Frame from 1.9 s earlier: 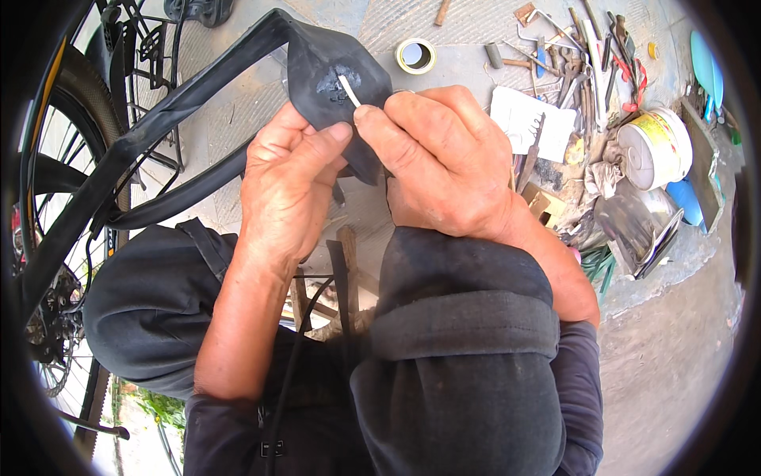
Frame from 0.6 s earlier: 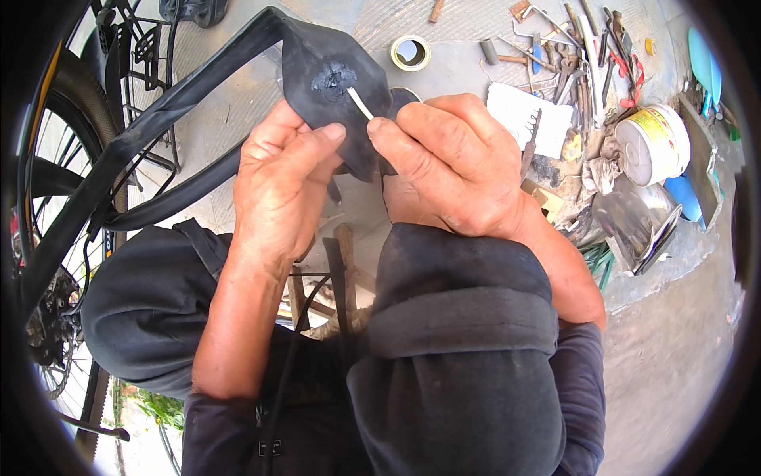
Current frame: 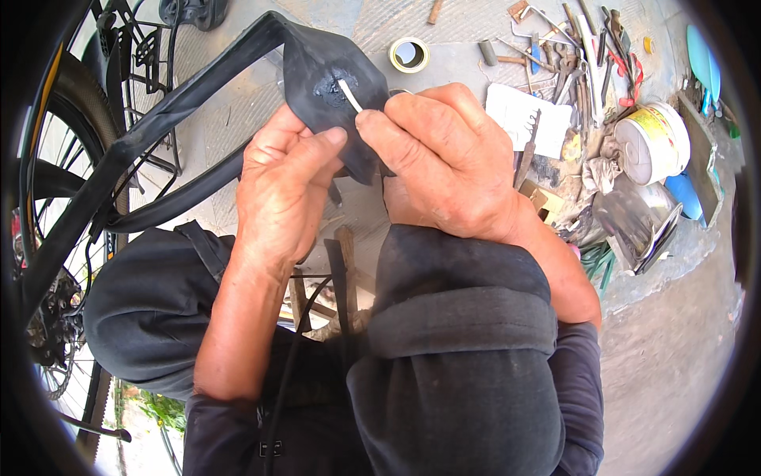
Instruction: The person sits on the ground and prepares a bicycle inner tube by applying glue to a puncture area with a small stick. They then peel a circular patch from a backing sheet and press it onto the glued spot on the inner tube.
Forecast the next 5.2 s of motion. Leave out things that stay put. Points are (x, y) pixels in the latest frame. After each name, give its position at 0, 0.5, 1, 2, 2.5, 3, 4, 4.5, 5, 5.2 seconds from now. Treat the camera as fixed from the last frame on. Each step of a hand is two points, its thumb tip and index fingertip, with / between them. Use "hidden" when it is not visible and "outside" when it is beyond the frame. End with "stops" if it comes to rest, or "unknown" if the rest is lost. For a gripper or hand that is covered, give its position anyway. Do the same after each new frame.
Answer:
small pale glue stick: (351, 96) (361, 91) (345, 84) (349, 111) (341, 106) (346, 116) (440, 55) (407, 54) (415, 57) (419, 59)
left hand: (337, 130)/(347, 88) (338, 128)/(347, 87) (342, 133)/(351, 91) (343, 134)/(350, 96) (344, 132)/(352, 93) (340, 135)/(351, 96) (326, 124)/(333, 85) stops
right hand: (405, 155)/(371, 122) (406, 150)/(378, 112) (387, 125)/(363, 101) (399, 159)/(368, 133) (388, 164)/(369, 127) (388, 166)/(372, 133) (455, 72)/(452, 59) (422, 65)/(412, 54) (424, 69)/(412, 58) (434, 67)/(427, 57)

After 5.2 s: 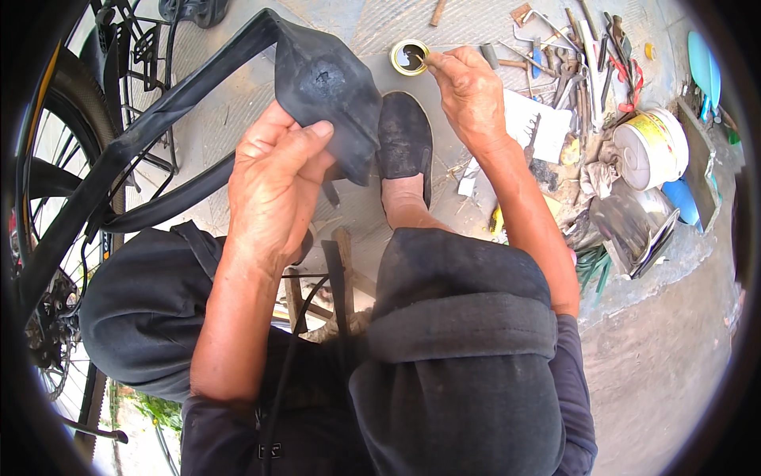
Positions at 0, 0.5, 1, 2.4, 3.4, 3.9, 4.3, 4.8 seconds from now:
black bicycle inner tube: (310, 69) (319, 70) (321, 74) (323, 77) (322, 73) (326, 75) (325, 73) (316, 73)
small pale glue stick: (420, 59) (381, 109) (356, 91) (356, 89) (357, 104) (348, 88) (447, 59) (410, 59)
left hand: (324, 121)/(332, 82) (335, 125)/(349, 87) (337, 127)/(348, 88) (344, 134)/(351, 89) (339, 129)/(350, 84) (339, 138)/(350, 92) (335, 135)/(348, 88) (324, 129)/(336, 84)
right hand: (435, 68)/(429, 58) (413, 148)/(410, 123) (395, 150)/(380, 114) (400, 148)/(379, 111) (398, 162)/(387, 126) (398, 150)/(369, 118) (467, 82)/(461, 62) (434, 76)/(418, 59)

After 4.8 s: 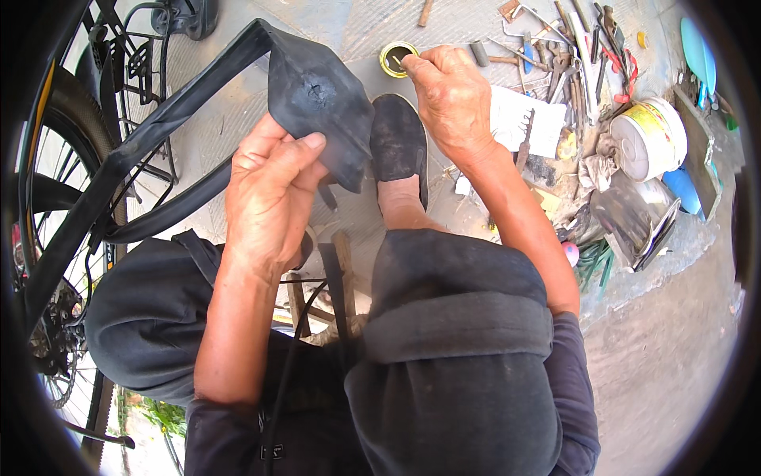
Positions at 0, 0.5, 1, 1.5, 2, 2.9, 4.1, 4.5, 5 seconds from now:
small pale glue stick: (398, 61) (410, 66) (425, 73) (347, 90) (355, 99) (351, 118) (356, 94) stops
left hand: (313, 136)/(324, 90) (315, 134)/(326, 90) (317, 134)/(331, 91) (328, 136)/(336, 96) (329, 138)/(339, 96) (322, 134)/(336, 95) (327, 140)/(344, 103) stops
right hand: (423, 76)/(406, 60) (410, 72)/(402, 63) (444, 94)/(444, 75) (396, 144)/(373, 108) (403, 156)/(384, 117) (399, 170)/(380, 131) (406, 150)/(374, 114) (399, 153)/(385, 113) (396, 153)/(382, 113)

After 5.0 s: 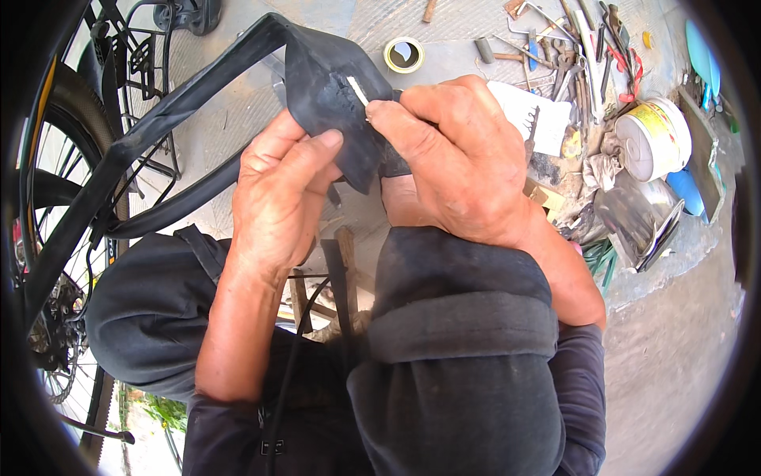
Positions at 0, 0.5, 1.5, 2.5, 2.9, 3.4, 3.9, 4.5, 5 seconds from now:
small pale glue stick: (358, 92) (359, 94) (353, 118) (365, 94) (340, 102) (370, 91) (339, 108) (361, 119) (368, 108)
right hand: (400, 149)/(386, 109) (404, 154)/(390, 111) (398, 169)/(381, 134) (406, 157)/(391, 118) (388, 152)/(371, 117) (412, 150)/(398, 112) (386, 160)/(368, 127) (404, 174)/(388, 138) (413, 170)/(398, 130)

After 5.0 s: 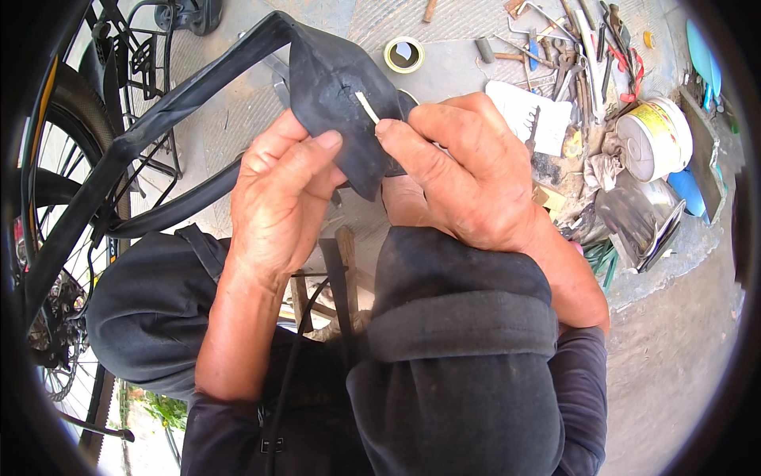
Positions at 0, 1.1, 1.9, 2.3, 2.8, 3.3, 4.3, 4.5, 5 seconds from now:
black bicycle inner tube: (326, 76) (298, 71) (296, 81) (298, 80) (302, 83) (303, 83) (313, 80) stops
small pale glue stick: (367, 107) (470, 109) (522, 133) hidden hidden hidden hidden hidden hidden
round metal glue tin lid: hidden hidden hidden hidden (500, 136) (503, 135) (418, 84) (420, 82) (420, 78)
left hand: (330, 127)/(355, 95) (300, 120)/(316, 77) (295, 122)/(305, 81) (298, 124)/(308, 82) (304, 128)/(314, 82) (305, 129)/(315, 82) (314, 131)/(329, 83) stops
right hand: (413, 169)/(397, 129) (484, 120)/(480, 112) (524, 141)/(522, 139) (521, 144)/(526, 144) (484, 136)/(517, 136) (487, 136)/(513, 129) (417, 99)/(439, 54) (420, 95)/(439, 50) (421, 91)/(435, 55)

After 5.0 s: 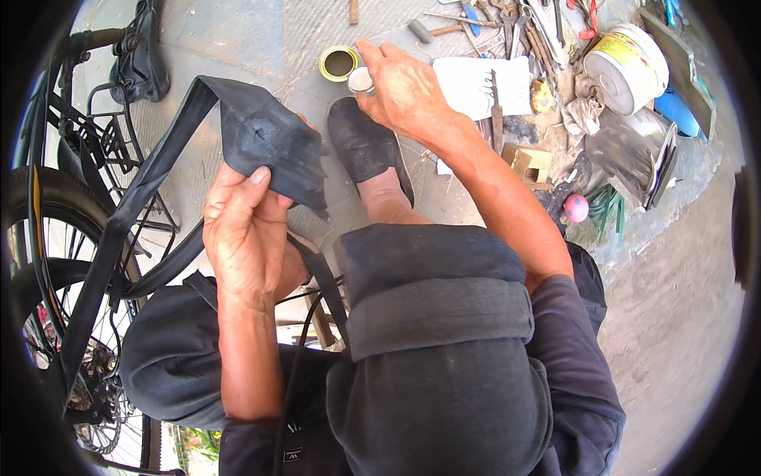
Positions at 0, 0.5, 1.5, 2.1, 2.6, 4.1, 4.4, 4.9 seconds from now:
round metal glue tin lid: (361, 80) (359, 78) (348, 63) (350, 62) (349, 61) (337, 63) stops
right hand: (367, 92)/(369, 54) (365, 88)/(358, 42) (341, 53)/(354, 57) (353, 55)/(360, 56) (358, 52)/(360, 42) (337, 56)/(348, 41) (331, 67)/(349, 43) (330, 62)/(346, 43)

